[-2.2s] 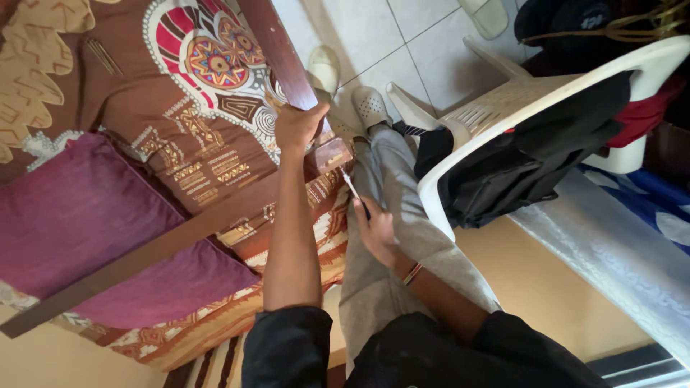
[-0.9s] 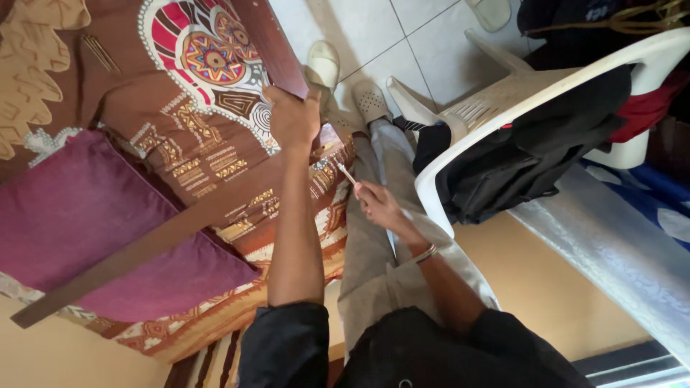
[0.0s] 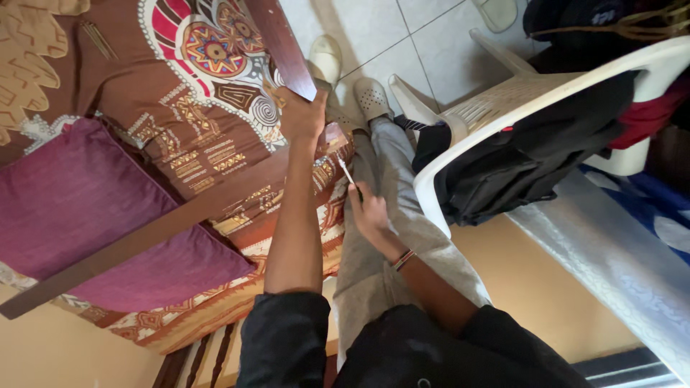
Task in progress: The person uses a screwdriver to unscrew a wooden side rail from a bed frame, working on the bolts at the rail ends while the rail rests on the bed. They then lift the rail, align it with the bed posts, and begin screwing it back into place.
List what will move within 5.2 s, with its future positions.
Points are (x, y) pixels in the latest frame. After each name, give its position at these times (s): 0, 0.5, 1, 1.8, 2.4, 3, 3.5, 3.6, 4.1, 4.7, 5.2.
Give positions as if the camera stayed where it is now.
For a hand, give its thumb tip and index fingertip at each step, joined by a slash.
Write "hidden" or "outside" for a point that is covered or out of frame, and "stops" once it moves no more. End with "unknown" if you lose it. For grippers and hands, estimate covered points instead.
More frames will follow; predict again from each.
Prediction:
reddish-brown wooden side rail: (282, 47) (278, 44) (272, 37) (271, 45) (269, 47) (267, 42) (270, 45) (270, 45) (275, 51) (280, 58) (284, 62)
left hand: (325, 90)/(288, 93) (321, 90)/(282, 92) (315, 94)/(259, 81) (315, 97)/(280, 96) (310, 94)/(273, 92) (314, 91)/(269, 84) (317, 94)/(282, 92) (317, 94)/(284, 92) (317, 97)/(284, 94) (320, 100)/(275, 90) (323, 99)/(290, 96)
right hand: (351, 187)/(354, 185) (347, 181)/(351, 194) (345, 191)/(344, 202) (340, 184)/(339, 192) (338, 183)/(340, 196) (340, 190)/(346, 182) (342, 196)/(347, 181) (341, 195)/(345, 182) (345, 199)/(352, 199) (340, 197)/(352, 196) (347, 196)/(350, 198)

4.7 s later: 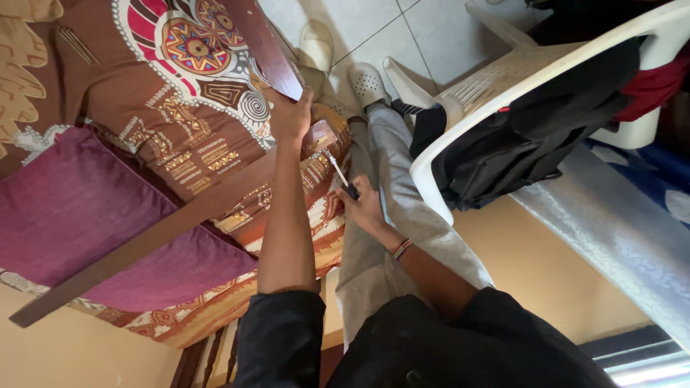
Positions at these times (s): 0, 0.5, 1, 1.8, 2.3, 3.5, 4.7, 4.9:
black-handled screwdriver: (343, 178) (347, 178) (346, 180) (345, 180) (345, 185) (319, 185) hidden hidden
reddish-brown wooden side rail: (265, 50) (270, 54) (269, 55) (270, 57) (272, 56) (278, 60) (275, 63) (271, 56)
left hand: (310, 90)/(263, 83) (313, 89)/(279, 88) (312, 90)/(274, 91) (313, 91)/(278, 92) (313, 90)/(276, 90) (317, 91)/(284, 95) (318, 98)/(285, 100) (315, 90)/(296, 95)
right hand: (337, 189)/(350, 186) (345, 187)/(348, 189) (342, 192)/(349, 188) (342, 187)/(352, 183) (346, 189)/(339, 189) (322, 192)/(314, 181) (321, 129)/(325, 120) (321, 129)/(326, 123)

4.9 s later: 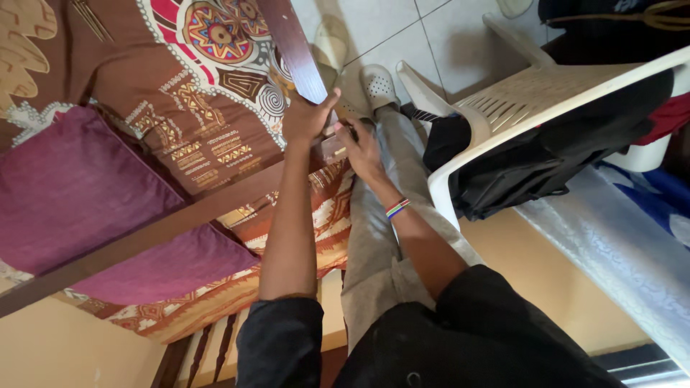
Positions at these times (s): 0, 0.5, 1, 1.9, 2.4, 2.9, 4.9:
reddish-brown wooden side rail: (294, 51) (294, 51) (292, 51) (295, 52) (296, 57) (297, 50) (312, 63)
left hand: (337, 89)/(315, 92) (308, 27)/(307, 31) (308, 36)/(306, 40) (308, 35)/(302, 42) (317, 56)/(308, 54) (320, 54)/(314, 54) (325, 47)/(302, 58)
right hand: (339, 129)/(343, 124) (341, 137)/(346, 128) (340, 142)/(345, 135) (308, 191)/(305, 170) (310, 183)/(308, 171) (329, 182)/(326, 173) unknown

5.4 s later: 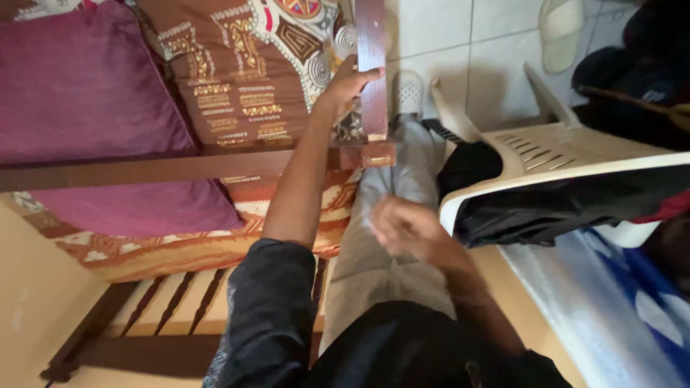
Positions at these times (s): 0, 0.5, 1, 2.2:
left hand: (386, 68)/(371, 52) (376, 63)/(368, 60) (373, 127)/(363, 117) (314, 159)/(335, 150)
right hand: (400, 236)/(391, 237) (410, 72)/(408, 66) (366, 55)/(355, 61) (361, 60)/(354, 73)

